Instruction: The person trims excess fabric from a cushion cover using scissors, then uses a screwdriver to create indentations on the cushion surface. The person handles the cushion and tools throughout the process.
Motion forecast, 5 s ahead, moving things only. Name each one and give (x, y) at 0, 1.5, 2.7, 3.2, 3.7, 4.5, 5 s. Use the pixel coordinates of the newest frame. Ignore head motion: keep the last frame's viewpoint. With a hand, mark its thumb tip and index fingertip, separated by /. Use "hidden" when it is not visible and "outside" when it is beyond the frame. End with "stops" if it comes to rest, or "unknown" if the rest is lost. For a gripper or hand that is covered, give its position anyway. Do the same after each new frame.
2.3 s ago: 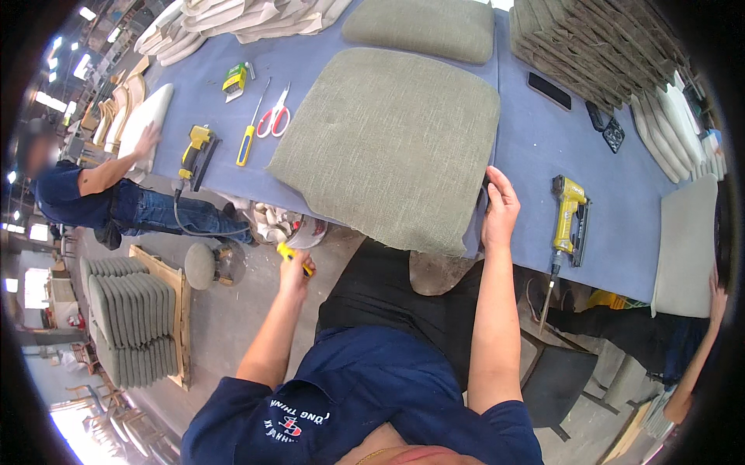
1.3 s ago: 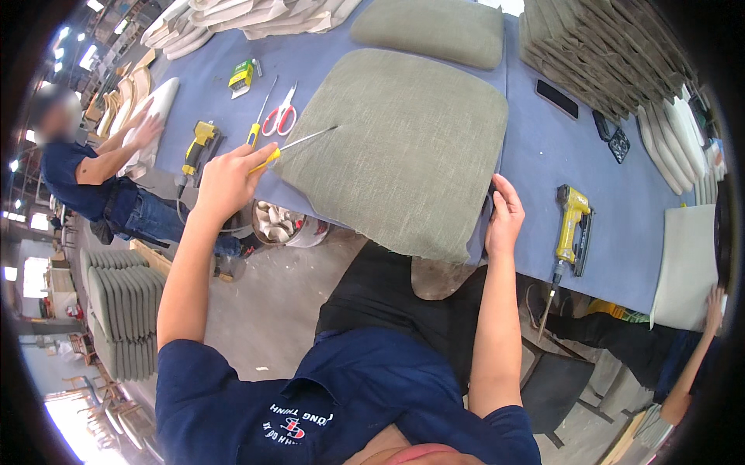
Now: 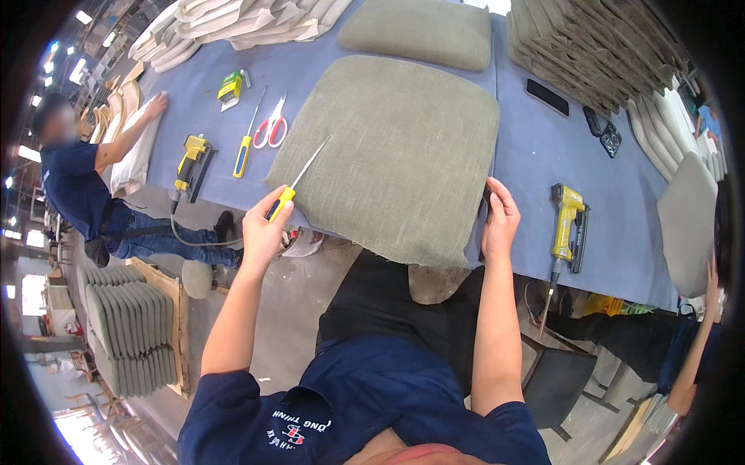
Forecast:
gray-green fabric-covered cushion: (392, 155) (392, 155) (392, 155) (392, 155) (404, 171) (399, 175) (377, 204)
yellow-handled screwdriver: (294, 184) (293, 185) (247, 228) (268, 148) (264, 155) stops
left hand: (290, 205)/(284, 190) (290, 206)/(281, 191) (250, 212)/(255, 221) (261, 157)/(244, 145) (286, 163)/(279, 151) (179, 127)/(217, 90) (617, 220)/(575, 113)
right hand: (494, 192)/(491, 179) (493, 192)/(491, 178) (495, 193)/(493, 179) (494, 193)/(494, 179) (506, 204)/(506, 185) (546, 273)/(556, 243) (422, 323)/(423, 304)

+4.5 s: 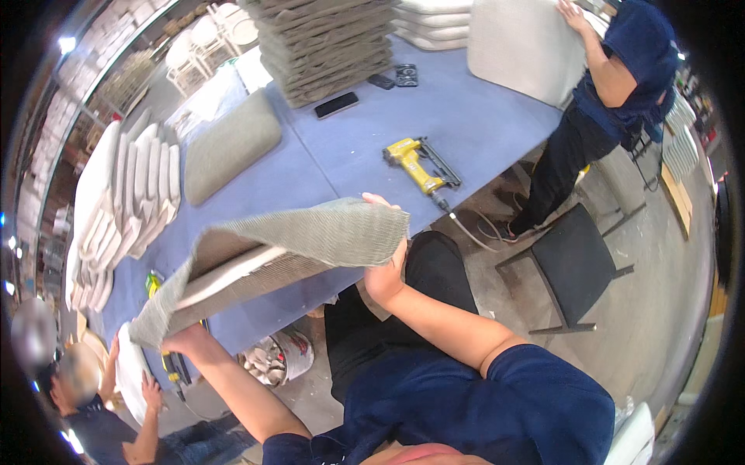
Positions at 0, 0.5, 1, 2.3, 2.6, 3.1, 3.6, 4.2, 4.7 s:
gray-green fabric-covered cushion: (274, 258) (261, 285) (281, 241) stops
red and white scissors: (195, 291) (195, 291) (195, 291) (195, 291) (195, 291) (197, 293) (366, 296) (399, 291) (393, 275)
left hand: (135, 326)/(140, 292) (262, 179)/(229, 162) (331, 325)/(328, 326) (208, 313)/(212, 316) (203, 311)/(194, 311) (201, 305)/(194, 311) (381, 296)/(375, 296) (417, 308)/(422, 301) (412, 292)/(416, 289)
right hand: (379, 219)/(368, 197) (393, 331)/(382, 319) (409, 291)/(404, 285) (374, 235)/(381, 226) (376, 241)/(383, 234) (376, 248)/(386, 246) (384, 248)/(390, 249) (390, 248)/(398, 248) (391, 249)/(401, 251)

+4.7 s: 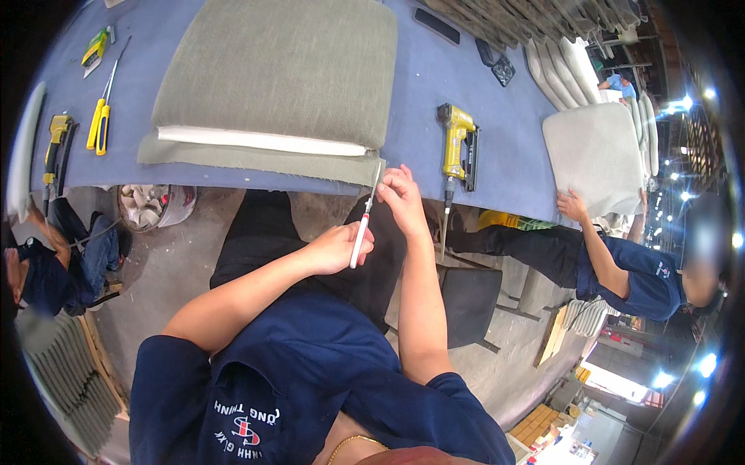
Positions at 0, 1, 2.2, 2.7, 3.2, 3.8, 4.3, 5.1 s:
red and white scissors: (365, 217) (366, 209) (296, 65) (296, 65) (296, 65) (296, 65) (296, 65) (270, 98)
left hand: (370, 247)/(368, 243) (372, 236)/(369, 241) (325, 245)/(321, 231) (208, 218)/(206, 219) (145, 150)/(150, 156) (166, 165)/(167, 183) (252, 122)/(246, 128) (258, 132)/(242, 127)
right hand: (377, 188)/(383, 197) (378, 188)/(384, 199) (322, 240)/(323, 236) (303, 245)/(304, 242) (369, 183)/(375, 178) (391, 167)/(394, 181) (340, 206)/(344, 210) (330, 210)/(335, 210)

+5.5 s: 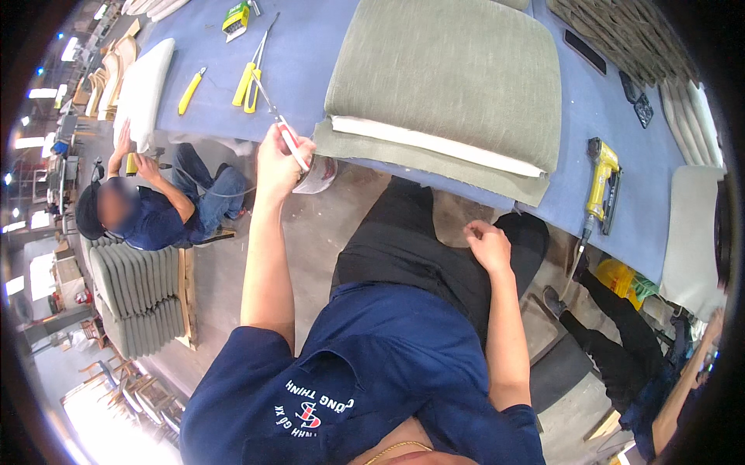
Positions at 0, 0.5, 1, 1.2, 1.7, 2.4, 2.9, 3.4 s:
red and white scissors: (281, 123) (297, 115) (302, 163) (315, 203) (318, 191) (317, 189) (316, 182) (315, 180)
left hand: (314, 142)/(301, 133) (326, 141)/(307, 136) (326, 186)/(317, 188) (329, 227)/(320, 217) (326, 220)/(318, 210) (320, 218)/(317, 209) (319, 212)/(317, 204) (322, 210)/(318, 203)
right hand: (467, 231)/(469, 228) (346, 178)/(342, 184) (326, 145)/(327, 158) (323, 150)/(323, 150) stops

